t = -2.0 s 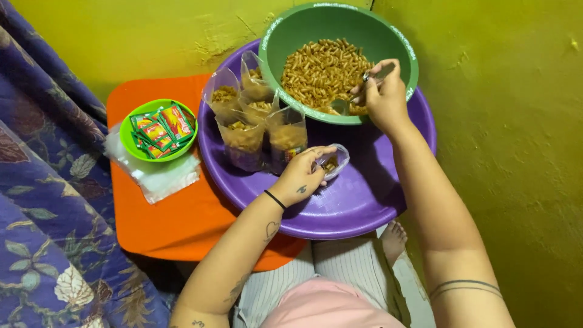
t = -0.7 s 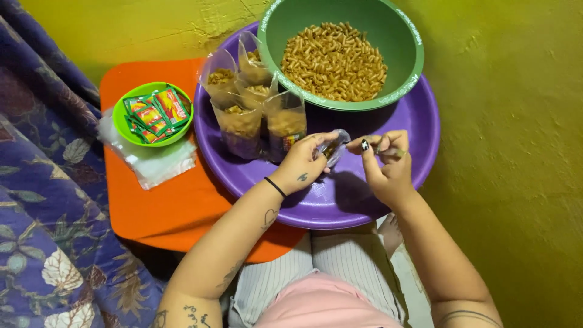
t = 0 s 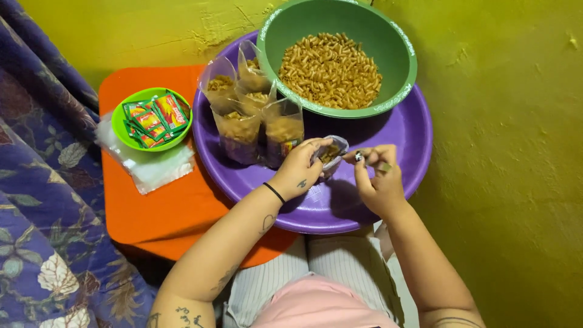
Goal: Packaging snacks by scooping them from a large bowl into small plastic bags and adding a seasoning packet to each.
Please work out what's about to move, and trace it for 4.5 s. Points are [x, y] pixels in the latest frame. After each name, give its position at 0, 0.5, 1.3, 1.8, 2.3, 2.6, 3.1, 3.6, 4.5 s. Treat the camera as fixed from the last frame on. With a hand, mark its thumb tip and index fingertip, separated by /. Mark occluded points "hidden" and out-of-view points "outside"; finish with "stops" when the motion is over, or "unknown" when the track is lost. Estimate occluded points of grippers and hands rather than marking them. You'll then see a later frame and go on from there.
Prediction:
metal spoon: [359, 159] [367, 152] [364, 156] [363, 157] [360, 160] [361, 161] [361, 155] [355, 157] [395, 135]
left hand: [317, 162]/[331, 142] [316, 164]/[332, 145] [315, 167]/[334, 148] [317, 167]/[332, 148] [316, 168]/[333, 150] [316, 168]/[331, 149] [316, 169]/[332, 151] [316, 167]/[333, 149] [302, 156]/[317, 157]
right hand: [362, 157]/[372, 160] [370, 146]/[383, 149] [366, 150]/[381, 149] [365, 151]/[378, 152] [362, 155]/[375, 157] [362, 155]/[374, 160] [360, 149]/[372, 152] [355, 155]/[366, 153] [371, 134]/[374, 132]

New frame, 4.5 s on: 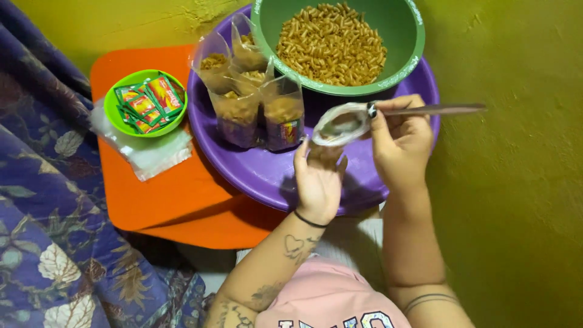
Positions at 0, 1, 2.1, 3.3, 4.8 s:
metal spoon: [401, 112] [363, 169] [354, 172] [352, 169] [351, 167]
small clear plastic snack bag: [337, 132] [326, 159] stops
left hand: [303, 139]/[319, 139] [296, 148]/[318, 144] [298, 146]/[319, 144] [308, 146]/[324, 147] [302, 144]/[317, 144]
right hand: [375, 113]/[378, 109] [347, 151]/[343, 157] [339, 157]/[335, 163] stops

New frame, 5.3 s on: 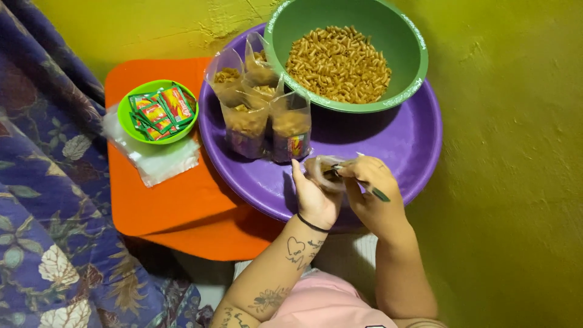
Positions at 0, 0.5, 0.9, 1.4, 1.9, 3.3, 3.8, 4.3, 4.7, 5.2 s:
metal spoon: [357, 180] [373, 183] [381, 162] [366, 145] [361, 142] [388, 81] [394, 134] [375, 165] [368, 167] [380, 163]
small clear plastic snack bag: [327, 173] [329, 176] [336, 169] [334, 159] [336, 161] [338, 156] [336, 161] [336, 160] [338, 164] [333, 162]
left hand: [295, 159]/[318, 162] [299, 157]/[318, 162] [307, 151]/[332, 148] [331, 190]/[303, 157] [325, 172]/[326, 162] [329, 167]/[328, 160] [331, 170]/[326, 158] [325, 169]/[325, 163] [326, 169]/[327, 162] [316, 173]/[328, 152]
right hand: [345, 169]/[341, 173] [352, 169]/[350, 176] [362, 160]/[364, 159] [349, 151]/[349, 145] [351, 146]/[351, 144] [402, 69]/[403, 72] [404, 135]/[403, 132] [377, 168]/[379, 170] [365, 170]/[366, 167] [381, 167]/[380, 164]

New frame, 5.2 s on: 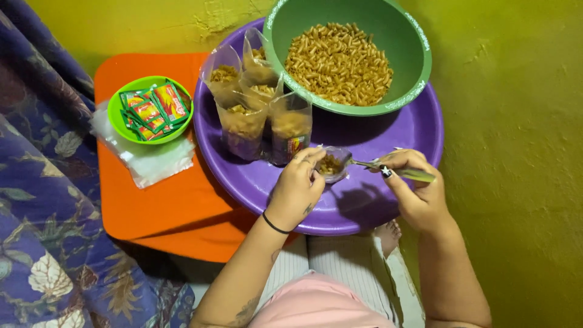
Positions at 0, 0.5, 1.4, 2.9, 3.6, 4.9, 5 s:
metal spoon: [381, 168] [372, 170] [369, 171] [368, 87] [394, 100] [361, 175] [363, 173]
right hand: [382, 172]/[381, 169] [373, 176]/[372, 172] [365, 176]/[363, 173] [376, 84]/[374, 83] [412, 86]/[405, 87] [363, 177]/[363, 179] [364, 173]/[362, 175]

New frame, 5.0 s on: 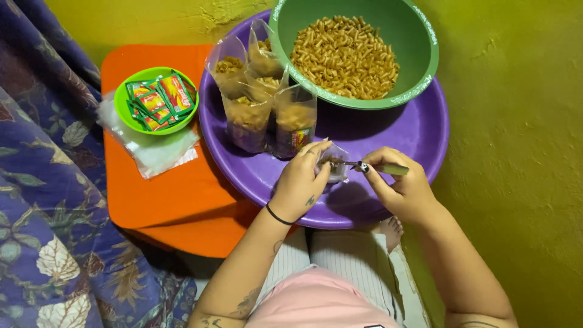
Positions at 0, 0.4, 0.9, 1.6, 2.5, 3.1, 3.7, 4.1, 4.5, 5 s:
metal spoon: [365, 166] [368, 165] [365, 163] [368, 159] [373, 165] [374, 166] [365, 177] [373, 169] [366, 178] [372, 162]
left hand: [323, 167]/[330, 143] [320, 170]/[327, 172] [319, 166]/[337, 147] [317, 167]/[332, 145] [319, 170]/[331, 143] [316, 167]/[326, 140] [324, 174]/[337, 150] [321, 169]/[323, 164] [322, 171]/[324, 141] [331, 169]/[316, 154]
right hand: [366, 167]/[365, 168] [367, 167]/[366, 168] [364, 164]/[359, 162] [363, 161]/[360, 160] [370, 165]/[371, 168] [371, 166]/[371, 170] [365, 180]/[365, 183] [373, 171]/[373, 172] [363, 182]/[362, 182] [370, 161]/[370, 162]

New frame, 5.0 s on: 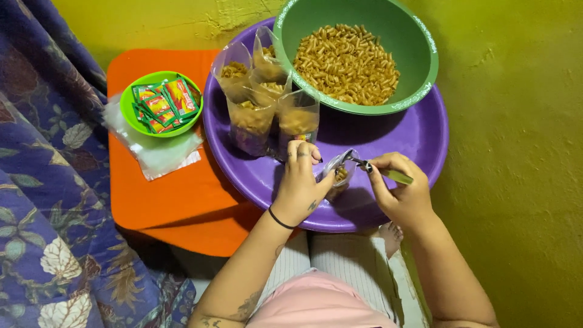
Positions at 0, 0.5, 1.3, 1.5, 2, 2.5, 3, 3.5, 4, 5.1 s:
metal spoon: [372, 167] [370, 167] [367, 173] [366, 170] [367, 177] [372, 172] [374, 171] [373, 170] [382, 73] [407, 116]
small clear plastic snack bag: [338, 177] [341, 172] [341, 171] [339, 169] [331, 175] [334, 172] [337, 167] stops
left hand: [332, 174]/[316, 159] [334, 179]/[334, 175] [330, 167]/[333, 163] [324, 171]/[333, 160] [326, 176]/[328, 161] [318, 174]/[325, 172] [322, 173]/[326, 166] [324, 172]/[328, 157] [325, 174]/[330, 152] [328, 176]/[328, 152]
right hand: [370, 166]/[370, 167] [368, 164]/[368, 167] [363, 172]/[362, 171] [363, 170]/[362, 170] [362, 179]/[359, 179] [368, 175]/[368, 175] [371, 171]/[373, 171] [371, 171]/[369, 172] [390, 66]/[387, 71] [417, 99]/[414, 106]

